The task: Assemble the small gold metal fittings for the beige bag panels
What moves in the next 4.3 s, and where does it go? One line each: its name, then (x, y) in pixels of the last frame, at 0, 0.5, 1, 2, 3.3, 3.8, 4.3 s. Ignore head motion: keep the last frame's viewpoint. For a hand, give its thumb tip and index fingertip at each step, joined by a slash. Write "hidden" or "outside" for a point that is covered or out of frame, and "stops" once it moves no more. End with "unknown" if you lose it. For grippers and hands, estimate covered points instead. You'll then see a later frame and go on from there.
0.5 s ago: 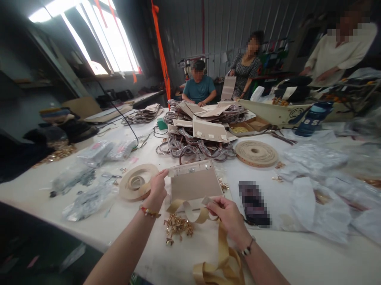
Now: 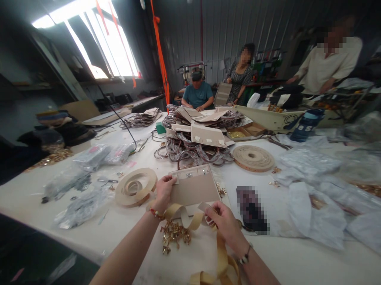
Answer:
long tan tape strip: (221, 255) (220, 245) (221, 247) (221, 249) (222, 258) (222, 262) (222, 264)
left hand: (177, 176)/(173, 176) (176, 174)/(171, 171) (194, 201)/(197, 191) (205, 217)/(208, 220) (192, 187)/(196, 179) (205, 205)/(206, 204) (202, 202)/(201, 203)
right hand: (205, 206)/(209, 212) (205, 208)/(203, 212) (202, 210)/(209, 218) (207, 207)/(208, 215) (208, 205)/(208, 200) (206, 208)/(212, 210) (208, 208)/(208, 210)

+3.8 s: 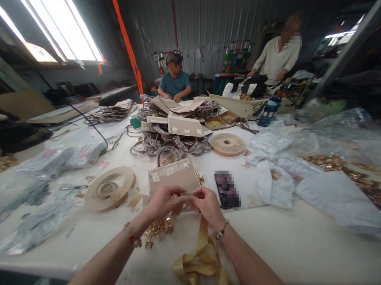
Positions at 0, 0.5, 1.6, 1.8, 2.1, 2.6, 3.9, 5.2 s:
left hand: (184, 194)/(186, 193) (182, 192)/(182, 193) (190, 182)/(191, 184) (180, 163)/(182, 164) (183, 165)/(184, 167) (189, 166)/(187, 170) (186, 179)/(188, 167) (159, 193)/(164, 177)
right hand: (186, 197)/(192, 197) (188, 196)/(188, 198) (196, 187)/(197, 194) (194, 188)/(195, 195) (193, 189)/(193, 195) (193, 190)/(193, 196) stops

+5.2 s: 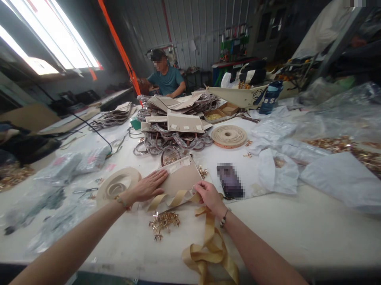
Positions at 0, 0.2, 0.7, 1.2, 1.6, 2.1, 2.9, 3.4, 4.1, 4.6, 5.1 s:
beige bag panel: (179, 180) (179, 180) (173, 176) (164, 110) (172, 124) stops
long tan tape strip: (209, 234) (208, 235) (206, 235) (206, 235) (206, 240) (210, 243) (211, 245) (206, 248) (159, 272) (41, 176) (129, 191)
left hand: (164, 190)/(168, 174) (163, 177)/(164, 167) (158, 163)/(159, 158) (150, 116)/(148, 116) (157, 147)/(152, 143) (193, 196)/(188, 180) (181, 202)/(180, 192) (130, 219)/(123, 208) (110, 243)/(114, 228) outside unknown
right hand: (194, 186)/(195, 191) (195, 186)/(194, 191) (197, 184)/(196, 188) (196, 184)/(195, 189) (194, 185)/(194, 190) (192, 189)/(190, 192) (188, 200)/(185, 196) (185, 235)/(185, 208) outside (35, 176)/(19, 170) (145, 226)/(140, 203)

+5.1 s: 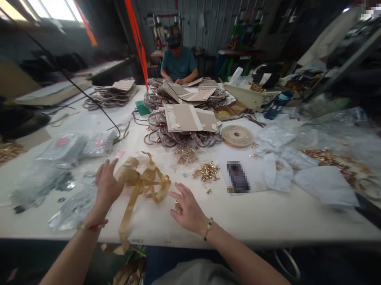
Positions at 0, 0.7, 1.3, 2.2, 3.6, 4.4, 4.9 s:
thin white tape roll: (287, 265) (287, 265) hidden hidden (281, 243) (278, 220) (309, 211)
right hand: (174, 211)/(170, 193) (222, 196)/(219, 188) (250, 184)/(248, 181) (284, 239)/(284, 236) (276, 246)/(266, 243) (273, 236)/(273, 218) (314, 220)/(309, 208)

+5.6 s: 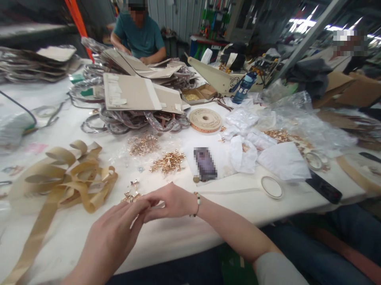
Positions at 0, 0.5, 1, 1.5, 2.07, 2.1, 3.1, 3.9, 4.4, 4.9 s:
left hand: (148, 213)/(150, 207) (151, 204)/(149, 203) (154, 198)/(156, 200) (153, 207)/(155, 206) (154, 203)/(153, 205) (154, 203)/(154, 202) (155, 204)/(156, 205) (152, 202)/(156, 204) (152, 200)/(154, 202) (152, 201)/(157, 197)
right hand: (142, 222)/(134, 206) (161, 203)/(155, 203) (163, 201)/(156, 186) (156, 210)/(156, 216) (157, 202)/(155, 208) (157, 202)/(155, 208) (159, 203)/(160, 209) (159, 200)/(156, 206) (158, 199)/(158, 202) (158, 200)/(156, 202)

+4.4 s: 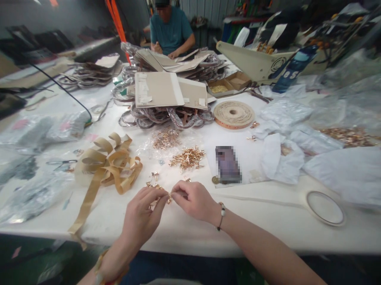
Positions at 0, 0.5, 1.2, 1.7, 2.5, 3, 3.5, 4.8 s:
left hand: (166, 195)/(168, 197) (166, 196)/(171, 193) (168, 196)/(171, 197) (156, 185)/(157, 178) (172, 191)/(168, 179) (170, 191)/(165, 181) (169, 190)/(165, 177) (174, 190)/(168, 188)
right hand: (172, 195)/(172, 198) (173, 196)/(171, 198) (172, 195)/(172, 198) (180, 183)/(179, 184) (175, 184)/(176, 171) (175, 193)/(176, 176) (175, 192)/(177, 177) (179, 187)/(183, 170)

